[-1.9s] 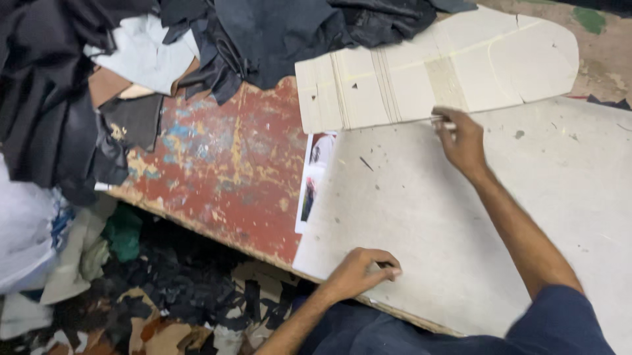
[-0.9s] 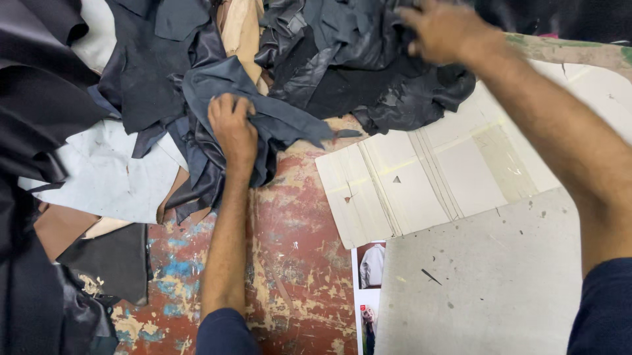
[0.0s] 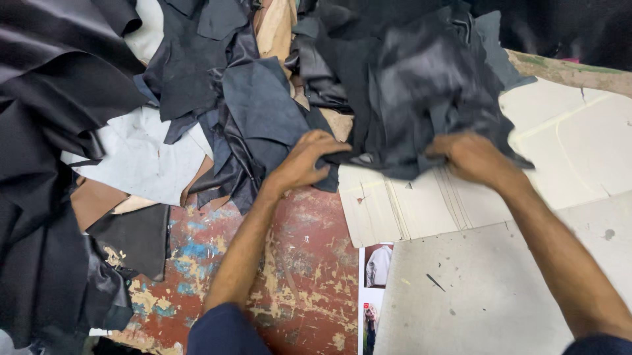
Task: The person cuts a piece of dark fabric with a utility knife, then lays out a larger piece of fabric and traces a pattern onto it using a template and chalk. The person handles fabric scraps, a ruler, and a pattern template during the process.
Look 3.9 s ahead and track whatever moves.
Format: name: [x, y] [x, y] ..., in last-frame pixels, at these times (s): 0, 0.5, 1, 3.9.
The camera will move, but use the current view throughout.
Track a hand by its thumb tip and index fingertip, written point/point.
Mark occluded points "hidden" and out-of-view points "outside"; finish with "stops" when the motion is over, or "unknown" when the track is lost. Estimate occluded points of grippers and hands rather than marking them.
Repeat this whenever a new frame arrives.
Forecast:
bunch of black leather scraps: [425, 99] [455, 165] [496, 207] [418, 74]
left hand: [324, 169]/[344, 148] [374, 55]/[339, 23] [416, 272]/[429, 254] [375, 104]/[370, 86]
right hand: [448, 161]/[427, 151] [438, 237]/[459, 207] [519, 282]/[509, 259] outside

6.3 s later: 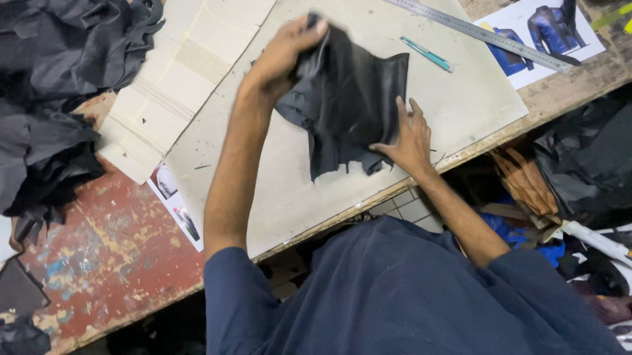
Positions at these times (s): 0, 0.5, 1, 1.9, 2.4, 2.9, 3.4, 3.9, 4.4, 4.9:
large black leather hide: [348, 104] [362, 48] [382, 16] [317, 140] [317, 140] [302, 142] [317, 136] stops
teal utility knife: [427, 54] [427, 54] [427, 54] [427, 54] [427, 54] [427, 54] [427, 54] [427, 54] [454, 50] [486, 14]
right hand: [376, 146]/[402, 96] [362, 89]/[394, 50] [484, 26]/[477, 26] [394, 147]/[388, 118] [395, 70]/[414, 43] [222, 229]/[217, 190] [241, 239]/[220, 211] [410, 75]/[410, 45] [452, 62]/[453, 48] [471, 46]/[479, 33]

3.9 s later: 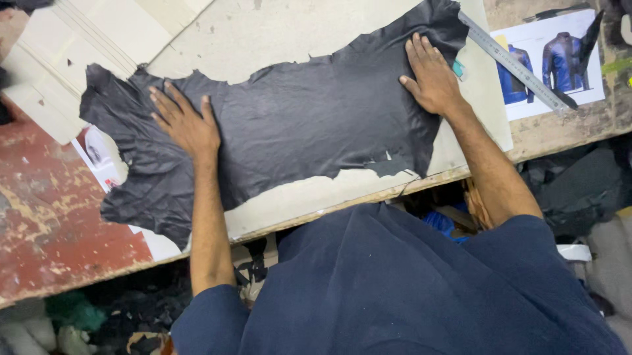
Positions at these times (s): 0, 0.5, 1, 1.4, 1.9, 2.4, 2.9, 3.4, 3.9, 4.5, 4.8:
large black leather hide: [281, 123] [281, 123] [281, 123] [285, 127] [288, 105] stops
teal utility knife: [458, 70] [471, 59] [509, 23] [515, 36] stops
steel ruler: [506, 59] [506, 59] [506, 59] [506, 59] [456, 33] [462, 24] [527, 11] stops
left hand: [216, 96]/[175, 77] [398, 198]/[406, 162] [392, 92]/[360, 72] [426, 82]/[402, 61] [468, 45]/[448, 10] [375, 127]/[344, 97] [430, 166]/[425, 135] [310, 122]/[275, 106] [168, 184]/[128, 190] [183, 184]/[141, 192] [353, 188]/[360, 174]
right hand: [405, 75]/[413, 40] [451, 71]/[457, 56] [475, 59]/[488, 47] [424, 56]/[430, 52] [468, 34]/[472, 5] [470, 39]/[477, 14] [413, 109]/[398, 86] [390, 62]/[400, 19] [276, 180]/[266, 137] [360, 123]/[385, 86] [408, 217]/[408, 209]

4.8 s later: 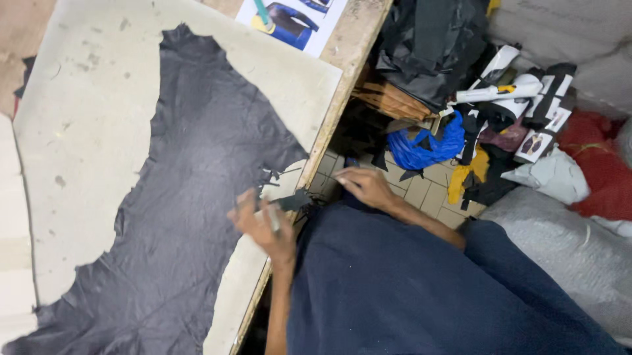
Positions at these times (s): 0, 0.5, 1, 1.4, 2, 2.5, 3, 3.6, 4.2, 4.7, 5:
stack of dark cut leather pieces: [430, 49] [430, 49] [435, 26] [424, 45] [413, 66] [444, 27] [428, 38] [425, 41] [429, 35] stops
left hand: [274, 212]/[265, 200] [392, 105]/[393, 96] [403, 57]/[389, 46] [408, 50]/[402, 47] [386, 61]/[397, 62] outside [452, 41]/[439, 13] [435, 32]/[431, 31] [414, 28]/[406, 21] [418, 34]/[405, 21] [416, 22]/[406, 10]
right hand: [340, 183]/[336, 177] [409, 89]/[427, 46] [411, 42]/outside [446, 2]/outside [431, 92]/[409, 67] [460, 22]/[450, 18] [441, 60]/[442, 56] [450, 59]/[463, 52] [431, 48]/[440, 30] [415, 50]/[413, 33] [445, 50]/[453, 37]

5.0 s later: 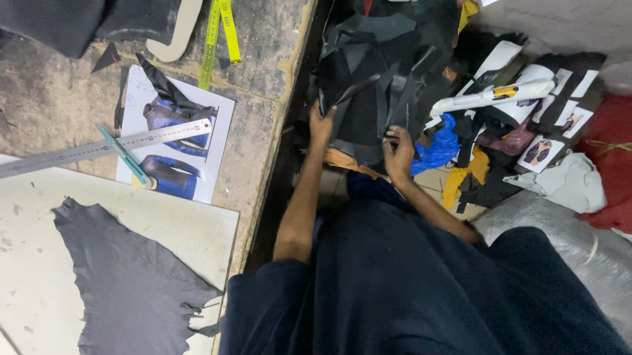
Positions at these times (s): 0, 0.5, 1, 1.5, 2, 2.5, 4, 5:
tapered black template with chalk marks: hidden hidden hidden hidden hidden hidden [560, 160] [51, 281]
stack of dark cut leather pieces: [370, 89] [372, 91] [369, 88] [368, 92] [368, 91] [365, 90] [368, 85] [339, 106]
left hand: [343, 93]/[332, 74] [367, 145]/[357, 102] [356, 120]/[359, 95] [347, 114]/[352, 100] [330, 97]/[323, 84] [308, 96]/[297, 88] [375, 125]/[376, 97] [227, 304]/[214, 294]
right hand: [378, 130]/[386, 114] [367, 128]/[382, 118] [363, 124]/[381, 108] [361, 119]/[370, 107] [369, 115]/[365, 113] [368, 118]/[367, 106] outside/[622, 114] outside

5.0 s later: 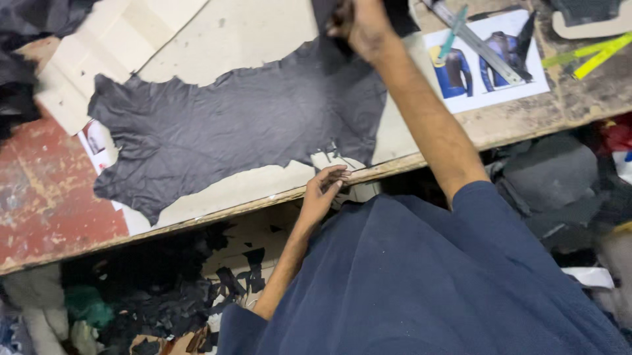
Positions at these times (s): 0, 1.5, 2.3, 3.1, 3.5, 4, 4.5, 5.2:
tapered black template with chalk marks: [360, 30] [327, 51] hidden [264, 130] [269, 132] [270, 132] [267, 131] [267, 127]
black cut leather panel: hidden [276, 15] outside hidden hidden hidden [137, 31] [137, 31]
left hand: [339, 185]/[345, 168] [283, 90]/[248, 60] [107, 3]/outside [205, 174]/[202, 156] [210, 190]/[208, 160] [243, 164]/[232, 153] [256, 163]/[249, 148] [254, 165]/[246, 148]
right hand: outside outside outside [368, 102]/[364, 83] [376, 105]/[372, 85] [375, 103]/[374, 83] [385, 102]/[378, 87] [395, 73]/[380, 53]

